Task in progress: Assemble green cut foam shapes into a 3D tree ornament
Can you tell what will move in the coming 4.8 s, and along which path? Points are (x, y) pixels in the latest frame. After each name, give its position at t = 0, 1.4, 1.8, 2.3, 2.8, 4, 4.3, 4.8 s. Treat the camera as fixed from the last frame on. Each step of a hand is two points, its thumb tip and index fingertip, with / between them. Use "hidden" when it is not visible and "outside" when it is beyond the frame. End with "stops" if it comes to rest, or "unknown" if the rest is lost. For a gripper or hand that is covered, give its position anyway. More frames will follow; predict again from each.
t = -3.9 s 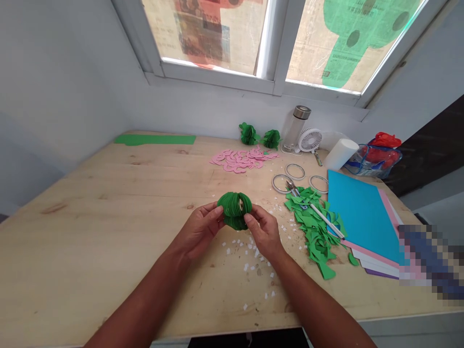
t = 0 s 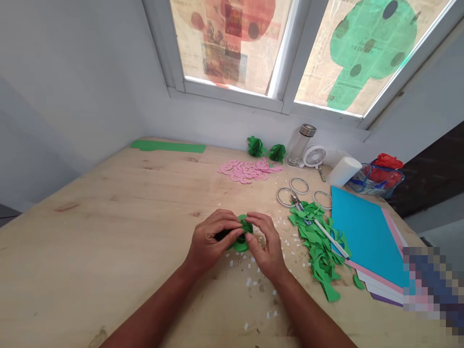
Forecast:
green layered foam ornament: (241, 233) (249, 227) (247, 229) (246, 233) (244, 231) (245, 231) (245, 232) (243, 234)
left hand: (242, 232)/(246, 231) (236, 218)/(244, 215) (237, 218)/(244, 220) (236, 228)/(246, 228) (237, 228)/(241, 235) (236, 226)/(244, 228) (236, 227)/(243, 227) (235, 227)/(240, 232)
right hand: (248, 236)/(244, 221) (260, 225)/(259, 222) (260, 226)/(259, 223) (257, 227)/(255, 222) (258, 224)/(255, 220) (265, 221)/(260, 214) (260, 224)/(255, 219) (253, 233)/(246, 217)

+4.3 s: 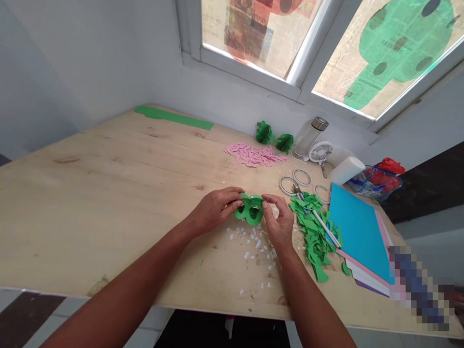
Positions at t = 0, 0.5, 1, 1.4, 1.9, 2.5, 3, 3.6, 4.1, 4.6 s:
right hand: (265, 204)/(261, 199) (257, 211)/(253, 195) (260, 208)/(255, 200) (258, 209)/(255, 199) (255, 211)/(254, 199) (255, 210)/(253, 211) (262, 207)/(259, 207) (263, 205)/(261, 206) stops

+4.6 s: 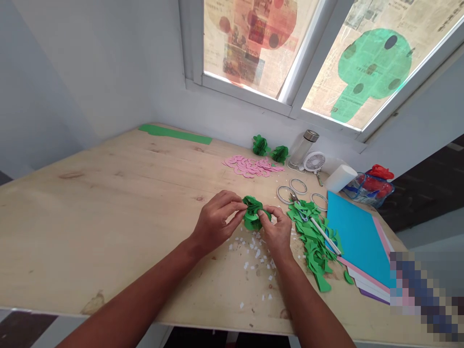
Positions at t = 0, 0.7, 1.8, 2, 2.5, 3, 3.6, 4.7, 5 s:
green layered foam ornament: (254, 213) (251, 214) (246, 216) (243, 219) (239, 227) (236, 230) (236, 232) (234, 236) (233, 238)
left hand: (244, 211)/(248, 212) (242, 207)/(242, 210) (239, 208)/(244, 204) (237, 209)/(243, 204) (235, 211)/(242, 211) (231, 212)/(239, 214) (229, 214)/(237, 215) (230, 217)/(238, 218) (229, 218)/(238, 219)
right hand: (261, 212)/(260, 210) (259, 213)/(258, 214) (253, 218)/(250, 219) (251, 220)/(247, 221) (245, 226)/(241, 229) (243, 229)/(240, 231) (243, 230)/(241, 231) (242, 233)/(242, 234) (241, 234)/(242, 234)

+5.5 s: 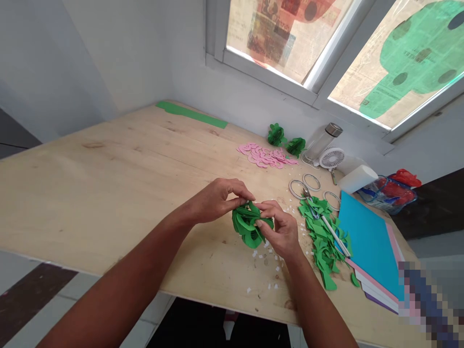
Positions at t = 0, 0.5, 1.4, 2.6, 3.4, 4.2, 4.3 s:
green layered foam ornament: (249, 224) (254, 216) (256, 213) (258, 212) (263, 207) (266, 203) (266, 203)
left hand: (248, 201)/(255, 205) (243, 180)/(246, 186) (250, 206)/(258, 202) (253, 208)/(263, 199) (261, 200)/(258, 185) (268, 207)/(268, 202) (268, 207)/(267, 201)
right hand: (258, 221)/(259, 222) (265, 216)/(265, 217) (264, 215)/(262, 215) (266, 212)/(263, 214) (270, 208)/(268, 208) stops

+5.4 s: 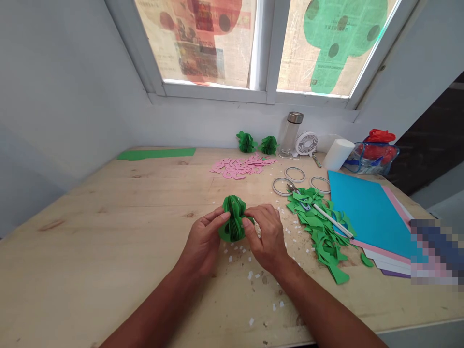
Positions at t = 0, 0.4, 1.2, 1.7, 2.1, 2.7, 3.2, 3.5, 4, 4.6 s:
right hand: (245, 220)/(241, 219) (246, 220)/(242, 220) (245, 223)/(244, 217) (242, 224)/(236, 223) (233, 232)/(236, 223) (234, 233)/(233, 227) (227, 236)/(234, 226) (233, 232)/(235, 226) (242, 229)/(238, 226) (241, 224)/(239, 222)

